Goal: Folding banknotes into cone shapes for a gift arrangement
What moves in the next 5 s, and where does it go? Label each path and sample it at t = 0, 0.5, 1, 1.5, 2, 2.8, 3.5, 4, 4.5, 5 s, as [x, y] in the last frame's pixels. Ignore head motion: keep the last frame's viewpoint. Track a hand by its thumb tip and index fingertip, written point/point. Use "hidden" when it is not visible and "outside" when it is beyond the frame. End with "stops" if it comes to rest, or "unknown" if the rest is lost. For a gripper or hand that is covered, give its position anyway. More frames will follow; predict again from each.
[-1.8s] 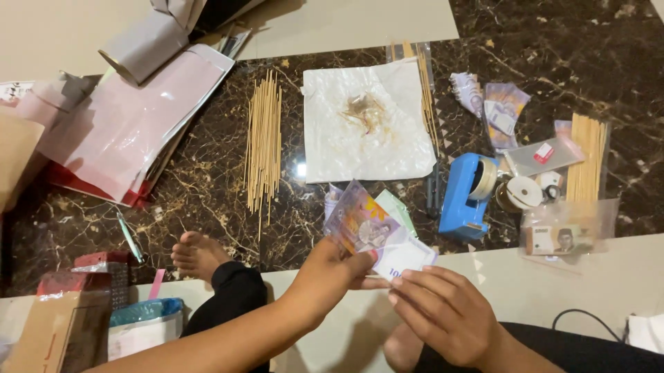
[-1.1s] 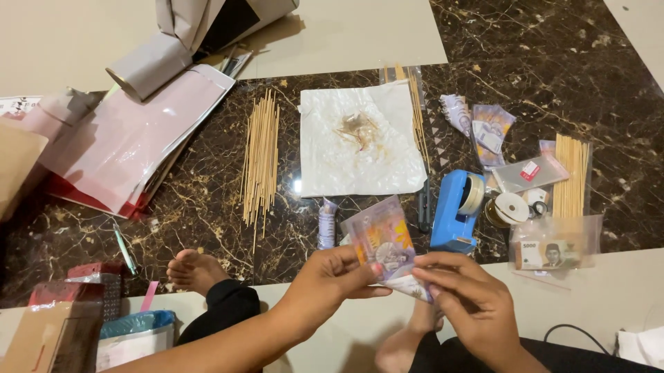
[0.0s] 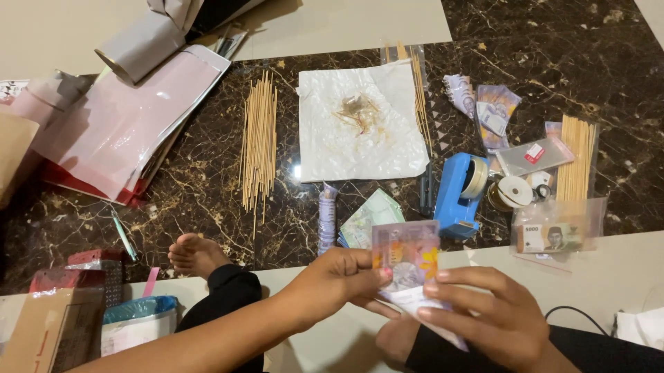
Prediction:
purple banknote in clear sleeve: [411, 278] [424, 272] [429, 279] [424, 272] [412, 283] [405, 263] [408, 274] [421, 277] [423, 270] [406, 272]
left hand: [383, 278]/[400, 279] [395, 299]/[408, 280] [395, 298]/[413, 273] [389, 274]/[407, 279] [397, 307]/[409, 283] [391, 280]/[402, 270] [396, 295]/[410, 274] [386, 304]/[413, 259] [384, 302]/[416, 250] [393, 306]/[407, 292]
right hand: [423, 325]/[420, 310] [438, 299]/[438, 275] [434, 293]/[445, 247] [443, 280]/[436, 265] [429, 286]/[431, 288] [426, 295]/[440, 263] [426, 296]/[442, 260] [419, 305]/[437, 255] [433, 299]/[455, 252] [419, 315]/[431, 315]

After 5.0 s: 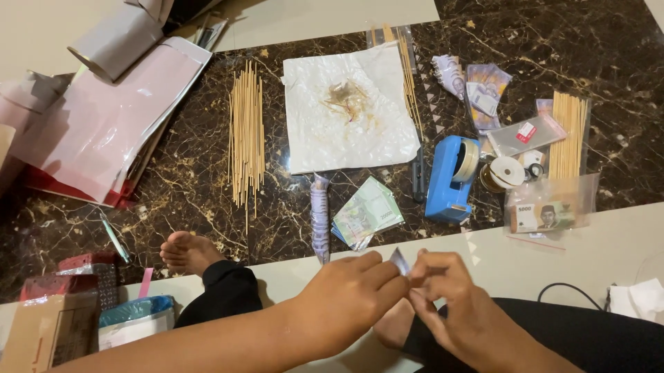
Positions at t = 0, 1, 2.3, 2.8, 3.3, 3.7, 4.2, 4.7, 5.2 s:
purple banknote in clear sleeve: [399, 263] [367, 205] [313, 259] [327, 266] [292, 289] [312, 283] [343, 285] [299, 301] [324, 145]
left hand: [386, 299]/[400, 284] [368, 253]/[368, 251] [367, 242]/[370, 246] [369, 242]/[370, 251] [366, 242]/[369, 254] [380, 257]/[375, 250] [378, 267]/[384, 258] [360, 265]/[357, 274] [312, 237]/[308, 209]
right hand: [414, 306]/[426, 306] [464, 202]/[462, 202] [453, 228]/[455, 231] [387, 259]/[381, 261] [382, 252]/[376, 248] [379, 255]/[383, 235] [404, 252]/[396, 242] [376, 278]/[374, 250] [344, 156]/[353, 143]

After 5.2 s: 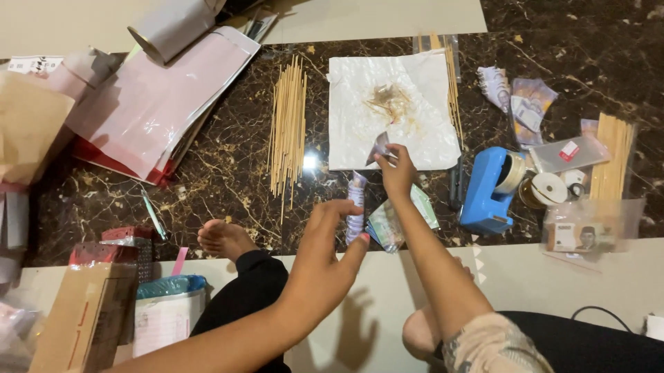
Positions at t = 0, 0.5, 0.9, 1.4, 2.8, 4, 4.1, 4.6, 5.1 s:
purple banknote in clear sleeve: [380, 150] [352, 187] [351, 191] [355, 188] hidden hidden hidden hidden hidden
green banknote in clear sleeve: [413, 210] [413, 210] [413, 210] [413, 210] [403, 211] [404, 210] [404, 210] [398, 238] [501, 223]
left hand: [361, 240]/[359, 212] [359, 246]/[361, 214] [360, 250]/[360, 219] [366, 247]/[369, 220] [381, 253]/[386, 231] [385, 253]/[388, 230] [383, 240]/[383, 219] [421, 251]/[440, 210] [460, 204]/[448, 168]
right hand: [377, 159]/[387, 147] [356, 206]/[356, 177] [351, 207]/[361, 179] [383, 240]/[386, 231] [392, 238]/[387, 232] [383, 230]/[385, 223] [386, 227]/[388, 223] [386, 231]/[392, 219] [453, 198]/[457, 189]

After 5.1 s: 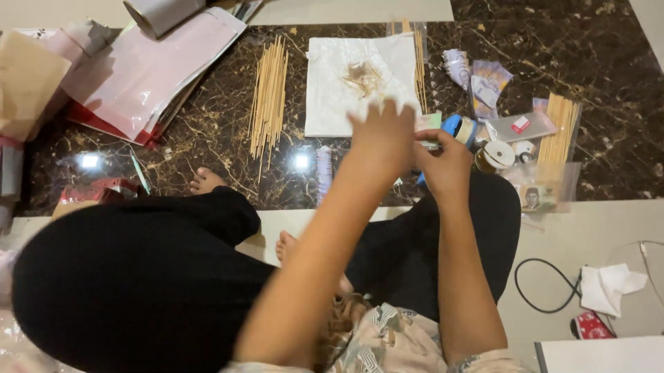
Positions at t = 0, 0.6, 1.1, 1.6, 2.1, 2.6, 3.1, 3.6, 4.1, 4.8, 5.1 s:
green banknote in clear sleeve: [426, 126] [353, 164] [353, 179] [363, 186] [359, 187] [370, 191] [372, 195] [373, 195] [373, 194] [372, 189] [368, 187]
left hand: [413, 143]/[405, 115] [353, 186]/[341, 173] [348, 204]/[352, 202] [345, 196]/[352, 195] [337, 198]/[344, 195] [355, 205]/[356, 194] [353, 201]/[356, 199] [364, 213]/[359, 196] [358, 203]/[358, 200] [352, 198]/[355, 198] [351, 197]/[355, 198]
right hand: [412, 147]/[416, 140] [359, 227]/[369, 192] [360, 223]/[358, 221] [369, 217]/[365, 214] [369, 214]/[359, 209] [378, 212]/[377, 204] [377, 218]/[378, 203] [381, 213]/[381, 205] [379, 204]/[381, 202] [383, 200]/[390, 198] [373, 208]/[377, 189]

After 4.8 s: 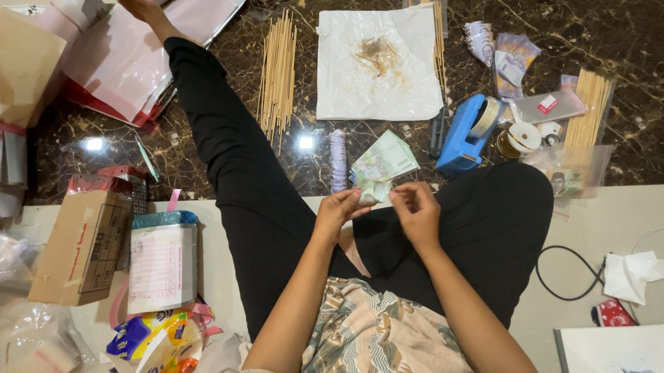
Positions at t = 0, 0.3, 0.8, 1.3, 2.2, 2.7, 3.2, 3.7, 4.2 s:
left hand: [357, 192]/[360, 192] [355, 191]/[360, 191] [356, 190]/[360, 191] [357, 190]/[359, 187] [386, 217]/[386, 199] [378, 208]/[384, 196] [370, 204]/[373, 204] [370, 199]/[368, 202] [357, 195]/[359, 197]
right hand: [389, 194]/[396, 191] [379, 202]/[382, 182] [379, 202]/[383, 182] [389, 193]/[397, 172] [387, 198]/[404, 172] [386, 208]/[389, 172] [378, 203]/[399, 172] [382, 206]/[389, 181] [473, 147]/[502, 141]

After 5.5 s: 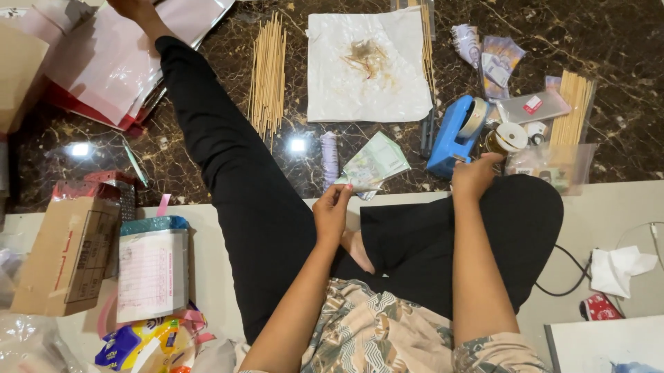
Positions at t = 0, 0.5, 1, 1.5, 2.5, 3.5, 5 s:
green banknote in clear sleeve: [355, 184] [359, 185] [360, 191] [361, 193] [367, 189] [416, 175] [421, 171]
left hand: [348, 190]/[351, 191] [351, 186]/[352, 188] [358, 190]/[358, 194] [354, 189]/[355, 194] [361, 193]/[355, 188] [334, 187]/[318, 173] [332, 185]/[320, 170]
right hand: [462, 163]/[487, 156] [399, 179]/[415, 168] [370, 189]/[388, 179] [363, 196]/[382, 177] [377, 186]/[378, 181] [421, 171]/[428, 159] [374, 183]/[381, 181]

